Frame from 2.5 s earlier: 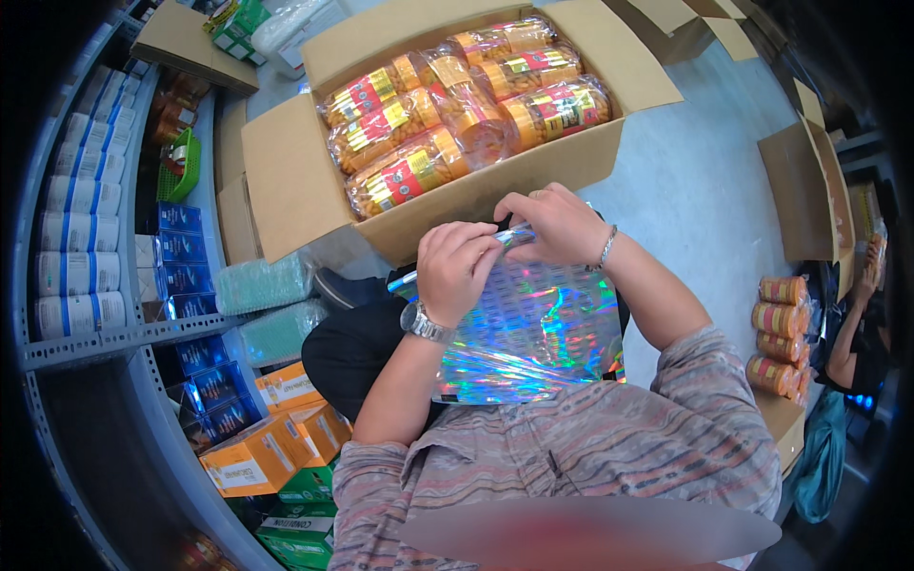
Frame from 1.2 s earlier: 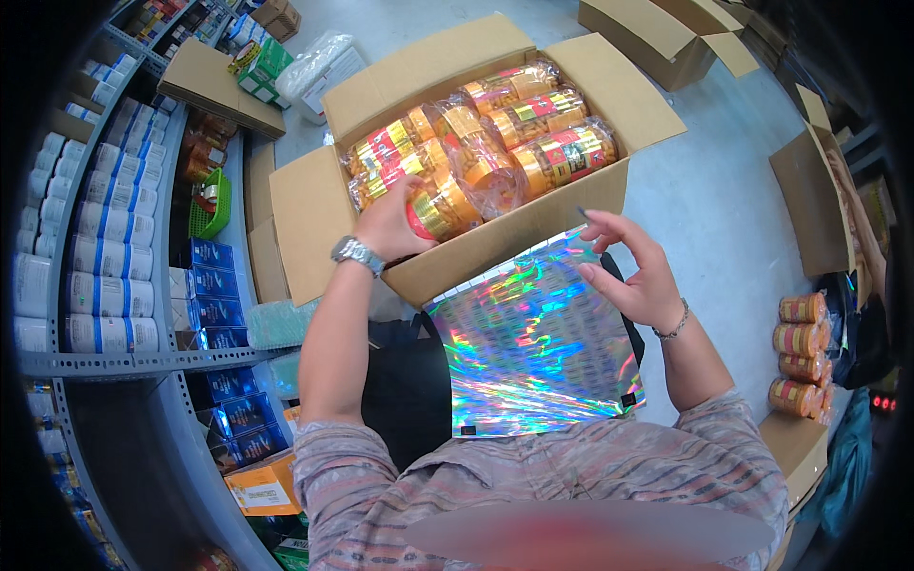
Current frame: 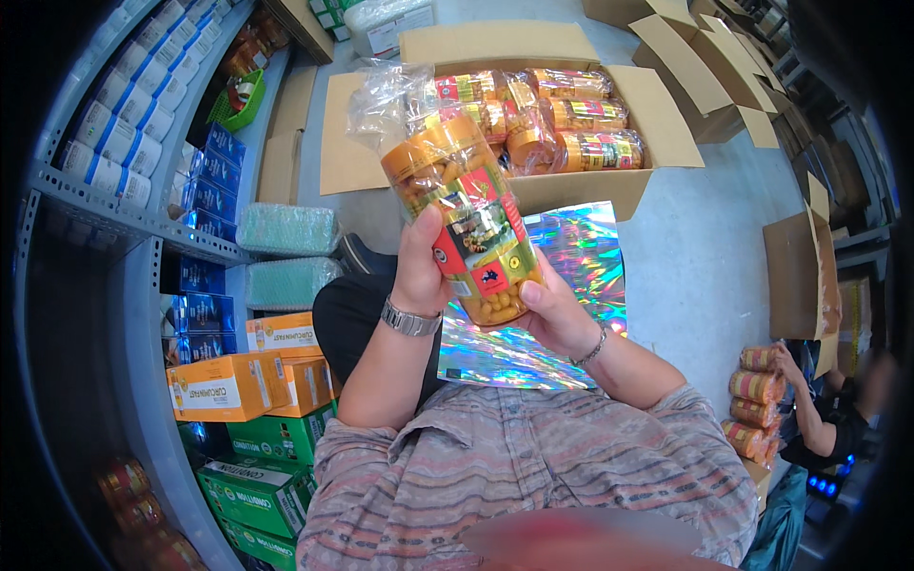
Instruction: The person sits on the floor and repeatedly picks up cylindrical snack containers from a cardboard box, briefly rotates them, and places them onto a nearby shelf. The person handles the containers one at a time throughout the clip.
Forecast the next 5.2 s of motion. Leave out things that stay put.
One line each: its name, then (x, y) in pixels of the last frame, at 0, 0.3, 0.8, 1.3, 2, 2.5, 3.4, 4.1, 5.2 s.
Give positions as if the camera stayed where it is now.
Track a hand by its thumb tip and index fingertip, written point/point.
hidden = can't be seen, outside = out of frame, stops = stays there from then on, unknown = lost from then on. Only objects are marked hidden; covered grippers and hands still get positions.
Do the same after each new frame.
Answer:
orange-lidded jar in clear wrap: (461, 221) (463, 227) (461, 235) (458, 232) (463, 249) (227, 243) (106, 437) hidden hidden
holographic sticker sheet: (550, 297) (550, 297) (550, 297) (550, 297) (550, 297) (550, 297) (550, 297) (550, 297) (555, 323)
small holographic sticker: (559, 234) (539, 249) (488, 269) (479, 271) hidden hidden hidden hidden hidden
left hand: (420, 207)/(471, 181) (455, 220)/(468, 189) (466, 228)/(439, 187) (465, 235)/(439, 187) (515, 314)/(464, 192) (357, 306)/(319, 202) (120, 424)/(123, 453) (87, 346)/(79, 345) (554, 251)/(549, 240)
right hand: (522, 280)/(507, 229) (548, 262)/(545, 245) (494, 273)/(503, 270) (493, 275)/(521, 269) (568, 238)/(494, 246) (552, 278)/(414, 246) (496, 176)/(474, 168) (564, 238)/(566, 186) (585, 255)/(586, 231)

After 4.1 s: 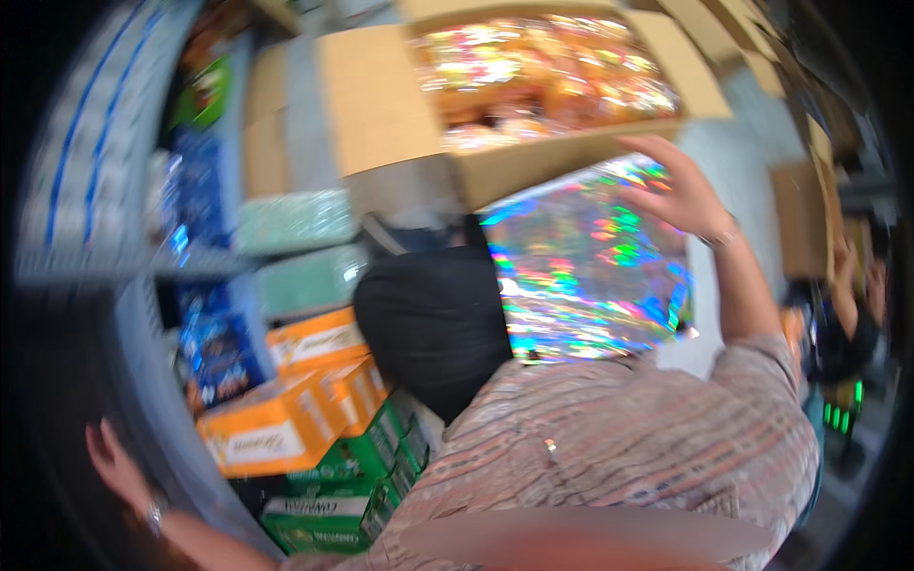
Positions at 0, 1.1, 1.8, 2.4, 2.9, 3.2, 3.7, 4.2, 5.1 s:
orange-lidded jar in clear wrap: (493, 74) (493, 74) (493, 74) (485, 80) (494, 93) (500, 83) (508, 56) (532, 145) (519, 231)
holographic sticker sheet: (588, 264) (603, 282) (607, 274) (600, 260) stops
small holographic sticker: hidden hidden hidden (690, 151) (712, 136) (710, 131) (644, 94) (640, 123) (578, 267)
left hand: (102, 423)/(93, 424) (604, 206)/(596, 196) (626, 213)/(623, 204) (484, 111)/(479, 52) (485, 124)/(474, 62) (490, 122)/(473, 63) (481, 45)/(485, 13) (360, 167)/(416, 71) (447, 190)/(484, 155)
right hand: (628, 197)/(624, 142) (635, 209)/(633, 185) (648, 210)/(651, 185) (685, 189)/(695, 156) (687, 194)/(715, 137) (679, 202)/(715, 132) (644, 148)/(628, 101) (615, 227)/(619, 131) (594, 269)/(590, 261)

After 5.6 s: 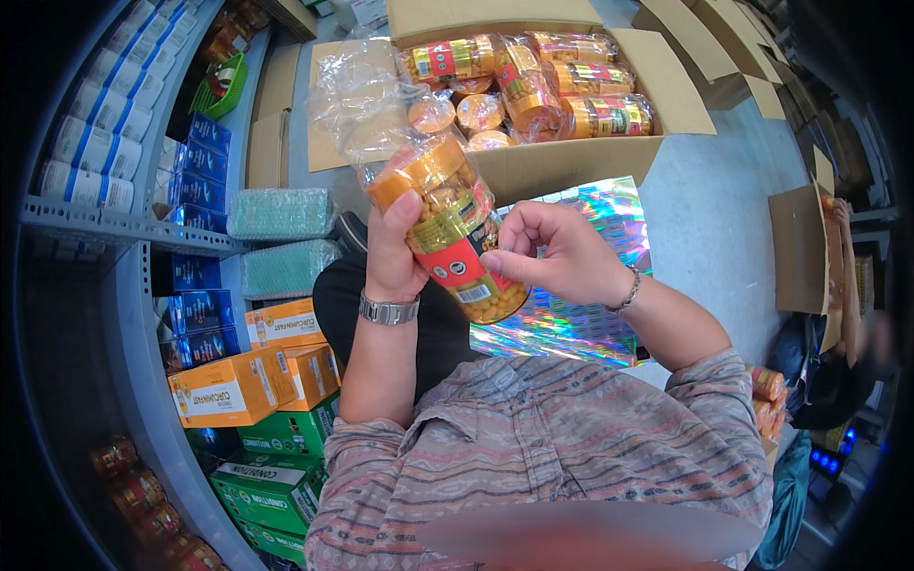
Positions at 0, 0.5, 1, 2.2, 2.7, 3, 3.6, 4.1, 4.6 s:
orange-lidded jar in clear wrap: (451, 231) (434, 236) (496, 185) (115, 448) hidden hidden hidden hidden hidden
left hand: (405, 197)/(420, 157) (385, 251)/(390, 149) (527, 294)/(494, 212) (121, 432)/(122, 478) (116, 430)/(108, 439) (123, 273)/(114, 282) (590, 226)/(584, 210) (586, 213)/(585, 205) (585, 220)/(586, 207)
right hand: (488, 263)/(507, 258) (554, 235)/(493, 266) (560, 236)/(488, 232) (535, 170)/(537, 120) (604, 201)/(613, 144) (607, 237)/(616, 182) (612, 232)/(614, 215) (611, 215)/(608, 213) (615, 212)/(618, 201)

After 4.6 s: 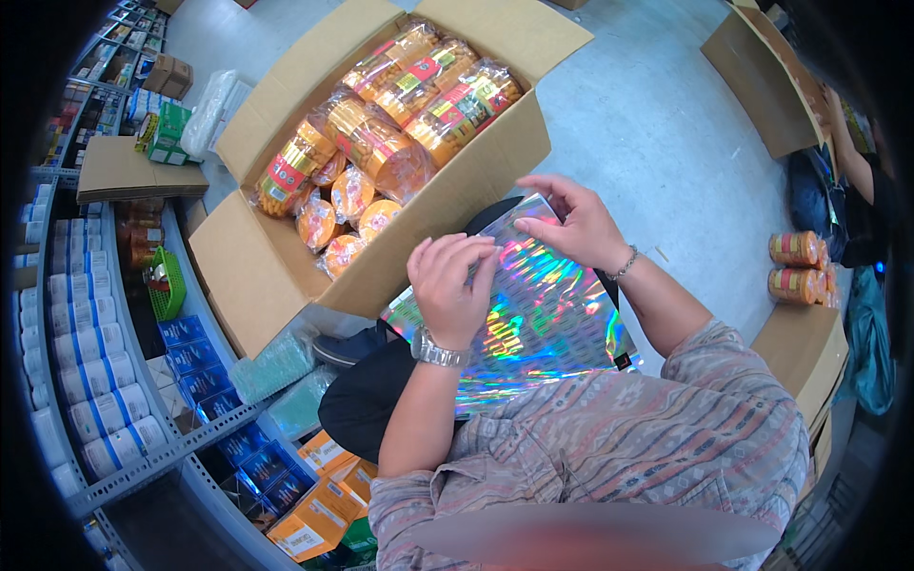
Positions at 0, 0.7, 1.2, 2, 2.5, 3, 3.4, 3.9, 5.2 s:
orange-lidded jar in clear wrap: (296, 164) (296, 164) (296, 164) (275, 155) (278, 273) (330, 354) (361, 364) (357, 366) (271, 414)
holographic sticker sheet: (517, 314) (520, 314) (512, 302) (504, 297) stops
small holographic sticker: hidden hidden (531, 184) (604, 82) (371, 162) (394, 305) (416, 399) (404, 383) hidden
left hand: (494, 253)/(485, 242) (510, 247)/(509, 239) (461, 199)/(450, 161) (295, 185)/(249, 160) (189, 324)/(189, 248) (306, 428)/(293, 311) (314, 382)/(327, 308) (316, 381)/(325, 308) (382, 457)/(260, 412)
right hand: (521, 221)/(522, 203) (530, 242)/(525, 223) (544, 204)/(545, 193) (575, 167)/(605, 88) (383, 309)/(391, 163) (434, 347)/(395, 289) (428, 404)/(435, 389) (407, 387)/(426, 373) (423, 363)/(376, 358)

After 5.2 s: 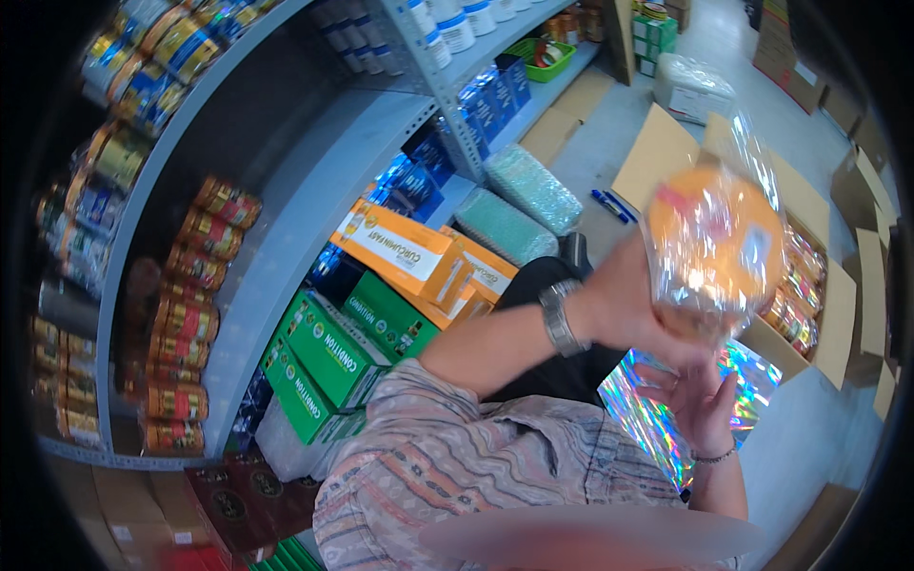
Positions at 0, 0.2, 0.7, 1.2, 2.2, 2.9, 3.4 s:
orange-lidded jar in clear wrap: (711, 257) (490, 110) (279, 162) (238, 167) hidden hidden hidden
left hand: (689, 356)/(703, 243) (537, 170)/(488, 88) (297, 159)/(255, 167) (272, 175)/(265, 159) (708, 326)/(734, 302) (746, 373)/(755, 363) (743, 374)/(750, 365)
right hand: (743, 364)/(691, 321) (762, 357)/(727, 310) (755, 327)/(736, 305) (739, 302)/(729, 291) (752, 383)/(772, 366) (747, 386)/(741, 395) (745, 385)/(743, 390)

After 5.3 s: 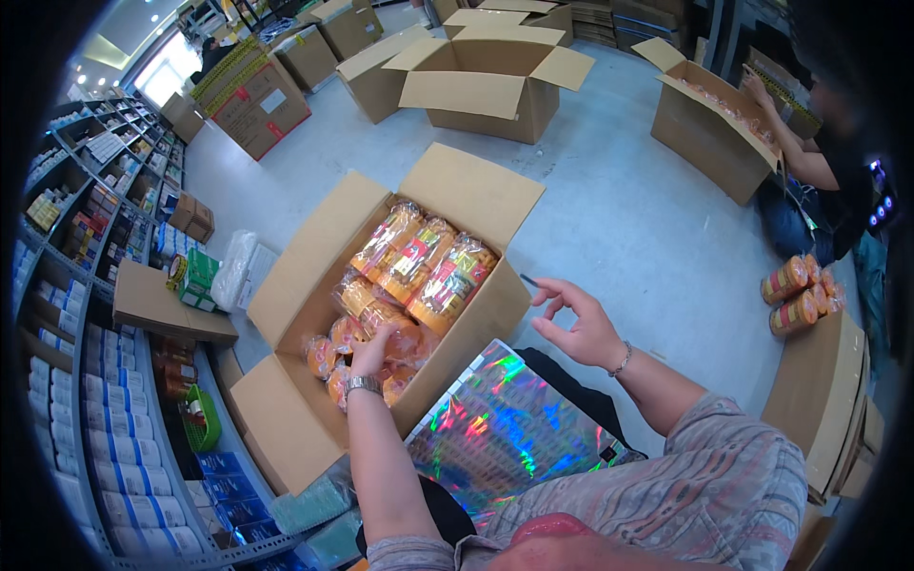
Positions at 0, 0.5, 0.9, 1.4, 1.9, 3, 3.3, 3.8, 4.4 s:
orange-lidded jar in clear wrap: (383, 318) (354, 357) (380, 424) (336, 487) (360, 503) (429, 522) (426, 520) (423, 531) (309, 562)
small holographic sticker: (528, 280) (463, 242) (469, 302) (478, 398) (487, 501) (470, 534) (465, 531) hidden hidden
left hand: (394, 322)/(378, 325) (346, 421)/(340, 369) (312, 543)/(283, 422) (335, 533)/(312, 449) (311, 512)/(331, 447) (371, 524)/(349, 471) (369, 523)/(346, 474) (344, 546)/(334, 483) outside/(329, 537)
right hand: (539, 324)/(536, 283) (455, 317)/(469, 248) (442, 351)/(400, 336) (428, 455)/(388, 438) (453, 520)/(444, 518) (477, 534)/(481, 525) (469, 533)/(476, 522) (468, 485)/(467, 477) (451, 530)/(407, 523)

